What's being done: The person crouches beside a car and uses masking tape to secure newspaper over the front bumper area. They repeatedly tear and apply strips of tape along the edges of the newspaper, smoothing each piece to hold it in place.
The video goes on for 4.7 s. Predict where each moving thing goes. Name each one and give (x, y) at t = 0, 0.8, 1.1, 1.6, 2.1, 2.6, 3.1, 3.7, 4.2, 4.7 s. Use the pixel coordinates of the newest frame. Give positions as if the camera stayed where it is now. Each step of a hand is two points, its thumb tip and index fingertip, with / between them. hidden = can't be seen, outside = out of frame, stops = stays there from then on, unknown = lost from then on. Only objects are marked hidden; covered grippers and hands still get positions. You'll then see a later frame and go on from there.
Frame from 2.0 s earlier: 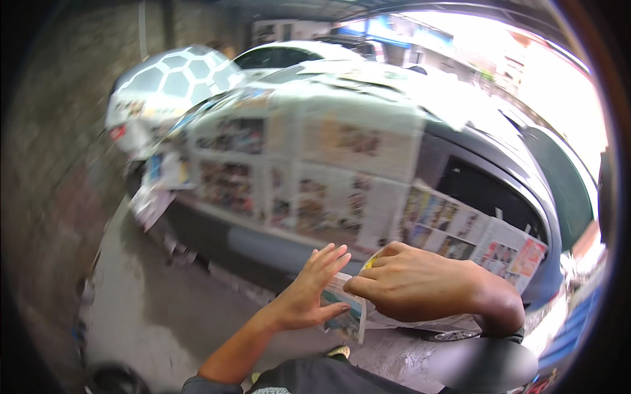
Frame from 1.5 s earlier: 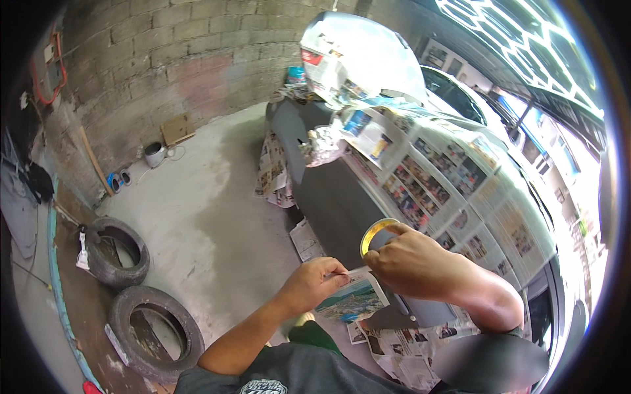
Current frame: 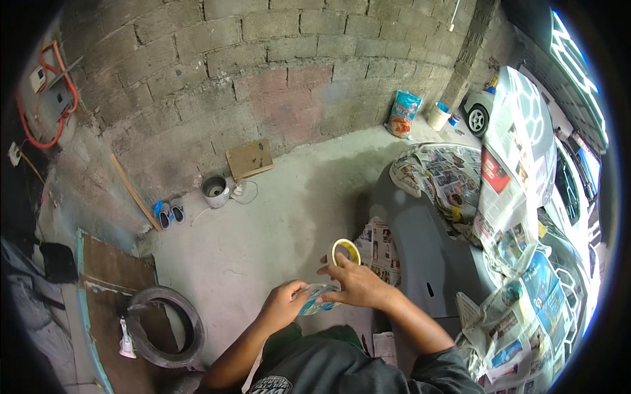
masking tape roll: (345, 253) (339, 124) (352, 114) (373, 122) (379, 131) (379, 124) (378, 160) (368, 172) (387, 170) (381, 171)
small newspaper piece with teal photo: (317, 299) (312, 146) (325, 106) (359, 114) (385, 132) (385, 125) (382, 157) (376, 167) (378, 171) (394, 173)
left hand: (307, 290)/(308, 288) (289, 148)/(291, 151) (295, 143)/(295, 146) (319, 125)/(316, 130) (337, 108)/(332, 111) (340, 113)/(334, 113) (387, 148)/(387, 160) (382, 167)/(382, 170) (382, 168)/(381, 169) (386, 170)/(388, 178)
right hand: (323, 294)/(322, 273) (325, 129)/(325, 131) (339, 113)/(340, 113) (363, 117)/(367, 121) (373, 123)/(378, 130) (385, 126)/(384, 128) (384, 161)/(383, 163) (371, 171)/(370, 178) (379, 171)/(384, 172) (387, 170)/(388, 175)

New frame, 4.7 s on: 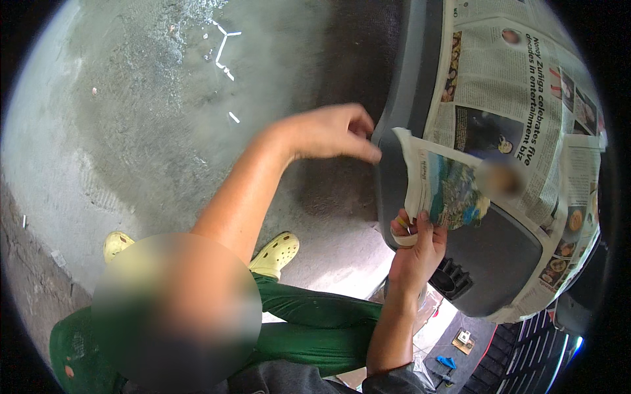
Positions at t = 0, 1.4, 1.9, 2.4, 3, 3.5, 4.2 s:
masking tape roll: (405, 232) (523, 55) (546, 123) (515, 81) (471, 106) (467, 112) (464, 111)
small newspaper piece with teal photo: (444, 185) (453, 106) (470, 163) (450, 152) (427, 170) (431, 174) (443, 181)
left hand: (376, 159)/(369, 130) (415, 224)/(419, 196) (422, 222)/(428, 192) (418, 206)/(406, 186) (413, 197)/(413, 184) (413, 203)/(420, 189) (415, 205)/(432, 185)
right hand: (425, 215)/(426, 205) (486, 79)/(495, 76) (509, 150)/(516, 148) (489, 118)/(487, 110) (446, 143)/(447, 140) (448, 151)/(448, 144) (450, 142)/(441, 139)

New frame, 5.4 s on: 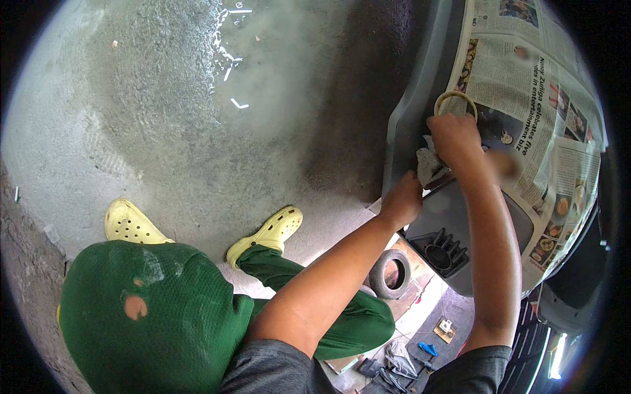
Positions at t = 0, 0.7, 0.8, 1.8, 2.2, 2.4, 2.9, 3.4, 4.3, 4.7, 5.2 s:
masking tape roll: (456, 108) (451, 129) (453, 127) (466, 127) (460, 113) (459, 115) (459, 111) (460, 110) (459, 228) (424, 225) (420, 230)
small newspaper piece with teal photo: (430, 164) (432, 161) (431, 160) (435, 181) (428, 174) (427, 177) (428, 170) (428, 165) (440, 150) (438, 163) (429, 168)
left hand: (416, 191)/(423, 184) (412, 194)/(431, 170) (413, 194)/(432, 171) (415, 191)/(412, 182) (417, 200)/(417, 191) (416, 203)/(413, 199) (409, 182)/(416, 170) (411, 176)/(424, 157) (424, 164)/(435, 144) (422, 173)/(433, 150) (424, 192)/(422, 169)
right hand: (437, 137)/(437, 133) (448, 172)/(452, 167) (447, 165)/(450, 160) (449, 148)/(448, 149) (447, 142)/(446, 140) (446, 141)/(445, 140) (444, 135)/(444, 136) (441, 134)/(442, 133) (429, 227)/(431, 216) (408, 235)/(406, 225) (407, 246)/(403, 240)

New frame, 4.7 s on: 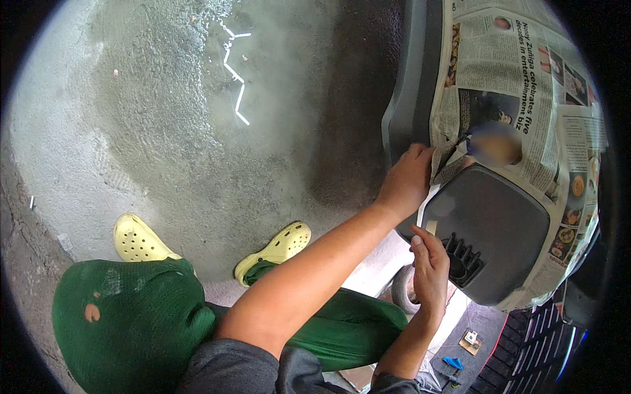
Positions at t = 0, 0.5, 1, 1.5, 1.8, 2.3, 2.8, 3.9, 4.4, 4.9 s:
masking tape roll: (431, 230) (427, 235) (422, 241) (422, 239) (420, 243) (429, 239) (433, 238) (392, 207) (388, 202) (388, 198)
small newspaper piece with teal photo: (441, 161) (433, 168) (430, 160) (430, 166) (433, 163) (426, 169) (438, 167) (439, 158) (439, 167) (437, 174)
left hand: (425, 174)/(433, 148) (429, 194)/(425, 171) (426, 182)/(426, 178) (416, 194)/(424, 179) (422, 193)/(428, 179) (417, 197)/(423, 187) (419, 200)/(432, 179) (448, 135)/(449, 121) (435, 153)/(439, 144) (444, 168)/(449, 160)
right hand: (413, 241)/(411, 231) (413, 254)/(409, 248) (410, 254)/(407, 247) (406, 254)/(403, 247) (404, 256)/(402, 250) (413, 256)/(411, 248) (419, 254)/(417, 249) (417, 196)/(423, 196) (426, 195)/(424, 190) (427, 195)/(426, 189)

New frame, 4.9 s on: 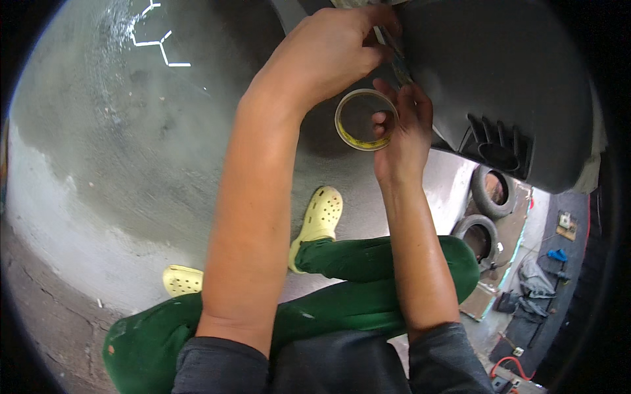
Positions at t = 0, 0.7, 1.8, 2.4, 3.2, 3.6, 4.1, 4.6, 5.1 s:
masking tape roll: (366, 119) (381, 121) (360, 120) (371, 109) (380, 171) (406, 108) (412, 116) (412, 109) (422, 106)
small newspaper piece with teal photo: (394, 57) (395, 56) (398, 65) (395, 56) (385, 49) (386, 45) (390, 49) (387, 47) (386, 43)
left hand: (382, 44)/(386, 31) (367, 26)/(362, 11) (387, 40)/(382, 22) (389, 36)/(376, 14) (375, 33)/(381, 22) (378, 68)/(372, 49) (388, 118)/(384, 99) (386, 109)/(382, 96) (390, 101)/(385, 89)
right hand: (406, 88)/(406, 83) (394, 84)/(393, 80) (394, 88)/(404, 90) (398, 81)/(403, 80) (384, 173)/(388, 161) (397, 151)/(404, 126) (391, 145)/(400, 119) (386, 136)/(396, 108) (397, 127)/(404, 98)

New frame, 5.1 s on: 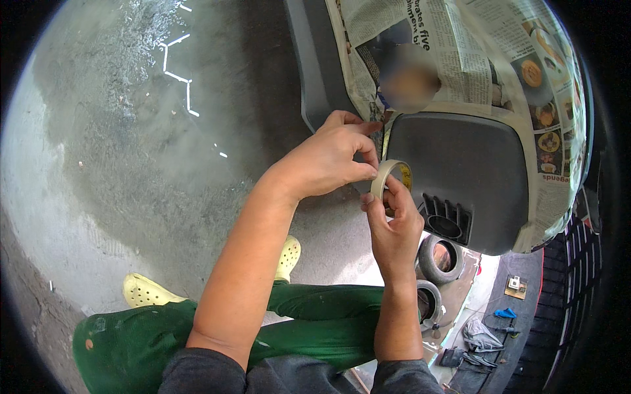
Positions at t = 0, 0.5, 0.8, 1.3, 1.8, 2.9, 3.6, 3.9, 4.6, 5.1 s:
masking tape roll: (391, 183) (384, 176) (372, 188) (370, 184) (370, 178) (365, 179) (361, 184) (369, 187) (369, 202) (367, 200)
small newspaper piece with teal photo: (380, 136) (383, 129) (372, 147) (368, 156) (368, 156) (368, 156) (368, 156) (368, 156) (368, 156) hidden
left hand: (370, 178)/(368, 167) (376, 165)/(373, 151) (377, 121)/(382, 120) (386, 106)/(389, 99) (388, 104)/(390, 98) (395, 108)/(390, 98) (390, 127)/(377, 112) (393, 131)/(380, 118) (395, 125)/(385, 114) (386, 142)/(379, 135)
right hand: (370, 196)/(379, 176) (367, 190)/(383, 164) (371, 197)/(387, 162) (375, 172)/(387, 137) (381, 169)/(388, 135) (375, 170)/(389, 134) (371, 171)/(390, 135) (370, 194)/(385, 162) (378, 192)/(387, 167) (375, 188)/(385, 164)

